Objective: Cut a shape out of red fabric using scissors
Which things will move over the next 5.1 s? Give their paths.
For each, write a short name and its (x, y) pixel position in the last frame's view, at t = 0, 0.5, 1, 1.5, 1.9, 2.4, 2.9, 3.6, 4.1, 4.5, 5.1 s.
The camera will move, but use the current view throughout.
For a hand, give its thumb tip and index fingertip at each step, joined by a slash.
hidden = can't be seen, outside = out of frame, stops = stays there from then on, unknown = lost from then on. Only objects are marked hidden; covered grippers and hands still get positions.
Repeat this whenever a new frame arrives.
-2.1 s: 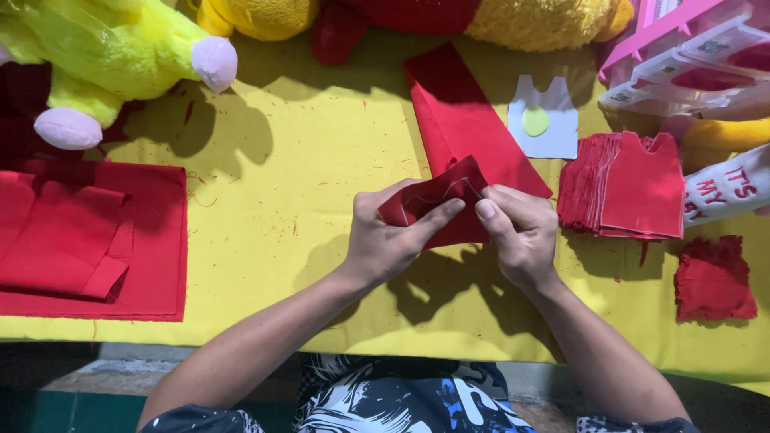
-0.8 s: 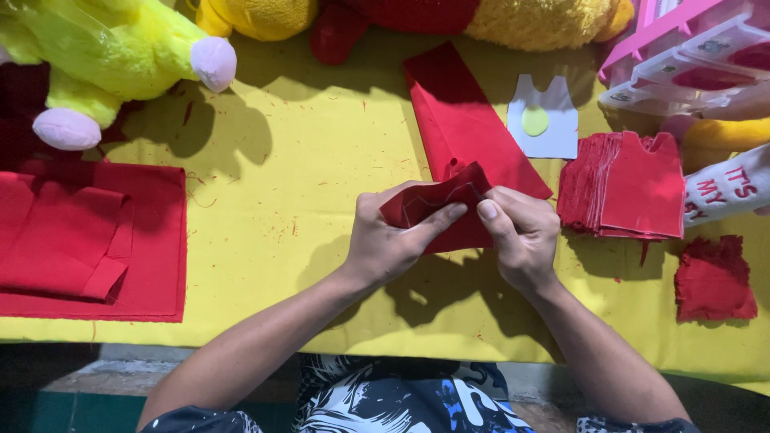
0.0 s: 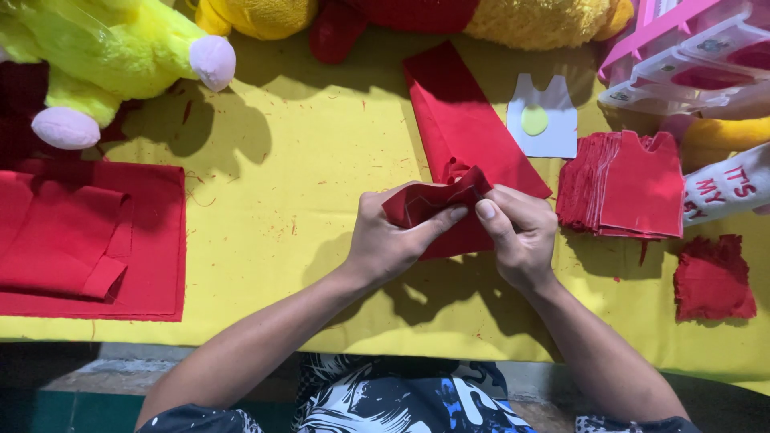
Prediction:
small red fabric piece with traced outline: (436, 202) (435, 200) (432, 217) (429, 213) (430, 213) (428, 217) (429, 217) (429, 213) (427, 227) stops
small black thread snips: hidden (475, 190) (476, 193) (510, 214) (495, 218) stops
left hand: (460, 212)/(452, 195) (459, 210)/(451, 199) (440, 191)/(442, 166) (442, 189)/(443, 172) (445, 193)/(445, 181) (447, 197)/(448, 172) (453, 207)/(454, 180) (451, 207)/(450, 185) (451, 211)/(454, 188) (451, 210)/(454, 183) (450, 210)/(453, 181)
right hand: (484, 199)/(481, 227) (487, 197)/(486, 230) (492, 208)/(479, 197) (520, 221)/(486, 197) (475, 224)/(461, 192) (479, 212)/(460, 200) (479, 212)/(462, 204) (473, 212)/(458, 209) (470, 209)/(460, 222) (472, 211)/(465, 223) (466, 207)/(456, 213)

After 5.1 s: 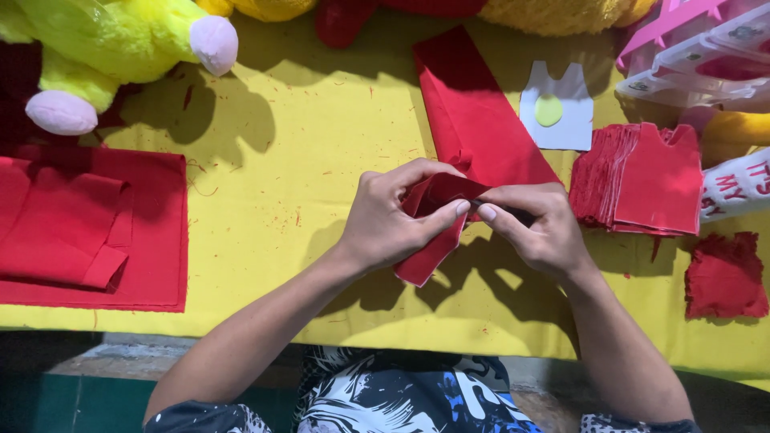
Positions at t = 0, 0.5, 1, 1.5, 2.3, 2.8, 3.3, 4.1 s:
small black thread snips: (505, 210) (504, 212) (503, 212) (502, 212) (502, 214) (493, 203) (513, 195) (519, 191)
left hand: (461, 204)/(465, 174) (463, 205)/(467, 176) (464, 208)/(468, 178) (465, 209)/(467, 180) (468, 212)/(473, 180) (442, 201)/(437, 160) (435, 188)/(434, 159) (449, 207)/(487, 210)
right hand: (477, 202)/(467, 207) (475, 205)/(466, 209) (477, 206)/(466, 209) (477, 206)/(470, 211) (476, 209)/(464, 214) (487, 205)/(474, 201) (512, 202)/(502, 177) (489, 196)/(488, 200)

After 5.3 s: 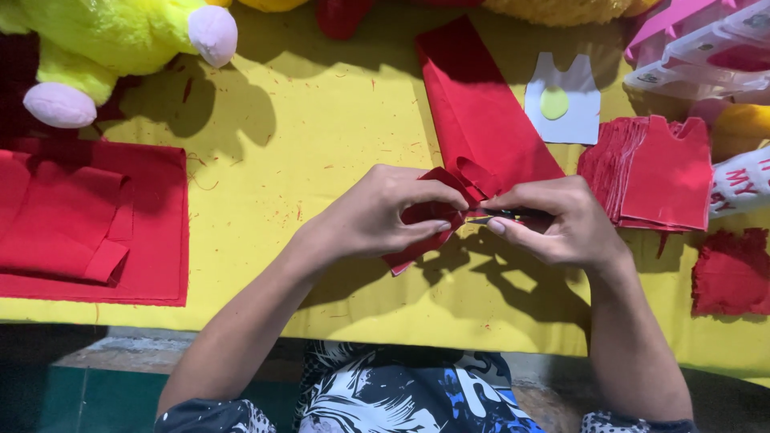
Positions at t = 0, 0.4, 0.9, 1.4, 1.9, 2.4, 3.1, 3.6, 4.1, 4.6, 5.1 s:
small red fabric piece with traced outline: (430, 218) (433, 222) (434, 226) (435, 228) (434, 228) (436, 230) stops
left hand: (450, 223)/(467, 207) (449, 230)/(472, 212) (452, 240)/(478, 223) (450, 240)/(478, 225) (448, 241)/(477, 225) (452, 245)/(480, 228) (451, 247)/(481, 229) stops
right hand: (488, 223)/(482, 209) (486, 227)/(478, 217) (483, 228)/(476, 227) (486, 229)/(478, 233) (485, 231)/(480, 235) (480, 232)/(473, 237) (480, 235)/(477, 240) (480, 238)/(475, 246) (476, 240)/(477, 247) (474, 239)/(490, 250) (469, 240)/(489, 251)

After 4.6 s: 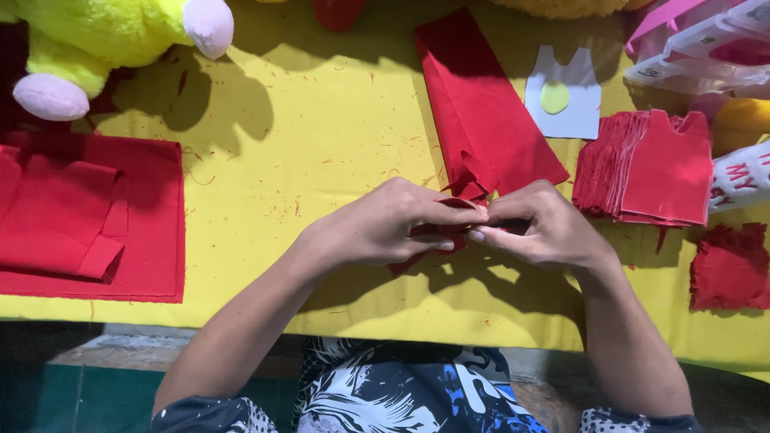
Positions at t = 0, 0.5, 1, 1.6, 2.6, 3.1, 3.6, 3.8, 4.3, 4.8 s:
left hand: (451, 246)/(484, 222) (448, 248)/(483, 222) (448, 248)/(485, 219) (448, 246)/(484, 218) (455, 236)/(493, 208) (453, 236)/(479, 213) (456, 232)/(485, 211) (456, 234)/(486, 211) (464, 231)/(489, 208) (468, 233)/(488, 211)
right hand: (474, 235)/(490, 246) (469, 235)/(489, 247) (466, 236)/(474, 246) (466, 238)/(466, 244) (477, 229)/(477, 237) (481, 226)/(473, 228) (480, 228)/(478, 234) stops

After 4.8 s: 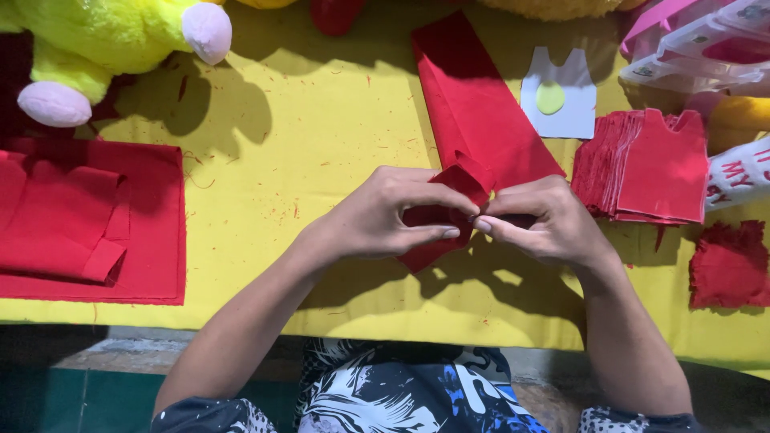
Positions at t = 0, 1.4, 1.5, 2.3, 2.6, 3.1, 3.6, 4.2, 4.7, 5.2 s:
small red fabric piece with traced outline: (439, 216) (440, 212) (441, 211) (445, 207) (445, 207) (448, 205) (449, 203) (444, 201) stops
left hand: (464, 232)/(483, 211) (463, 226)/(486, 196) (463, 225)/(485, 194) (471, 221)/(486, 188) (473, 222)/(487, 189) (472, 218)/(482, 181) (471, 215)/(482, 178) (473, 215)/(479, 174) (475, 215)/(480, 171) (459, 207)/(473, 189)
right hand: (477, 222)/(478, 230) (478, 217)/(481, 229) (479, 217)/(481, 227) (485, 211)/(478, 215) (482, 213)/(478, 215) (483, 205)/(477, 209) (477, 208)/(472, 208) (487, 203)/(476, 202) (483, 202)/(473, 205) (479, 203)/(468, 200)

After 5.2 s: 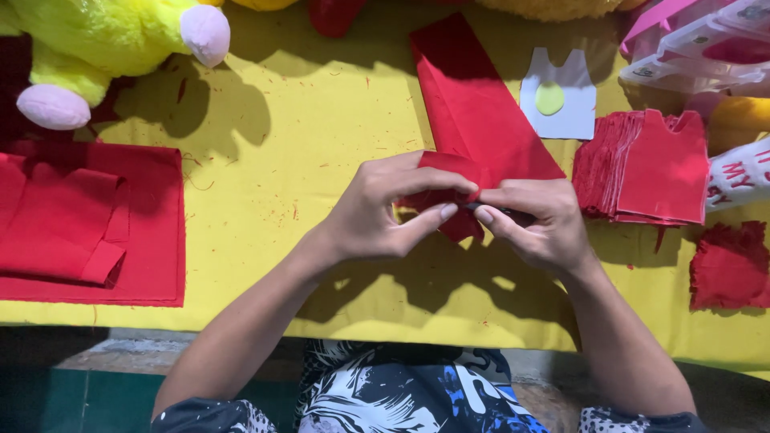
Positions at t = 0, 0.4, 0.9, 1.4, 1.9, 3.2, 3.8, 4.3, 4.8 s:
small red fabric piece with traced outline: (444, 198) (454, 221) (459, 225) (458, 227) (459, 228) (460, 217) (451, 210) (454, 177) (460, 177)
small black thread snips: (497, 212) (497, 210) (497, 210) (497, 210) (496, 210) (496, 207) (502, 196) (483, 198) (486, 196)
left hand: (458, 209)/(472, 191) (461, 206)/(472, 184) (464, 209)/(473, 179) (467, 208)/(474, 179) (465, 208)/(469, 177) (466, 206)/(472, 182) (452, 206)/(463, 188) (454, 187)/(458, 165) (460, 191)/(464, 169)
right hand: (478, 204)/(467, 201) (480, 205)/(470, 199) (481, 206)/(473, 199) (481, 204)/(472, 199) (481, 204)/(468, 195) (477, 202)/(466, 191) (492, 200)/(491, 182) (471, 205)/(474, 183) (479, 199)/(477, 184)

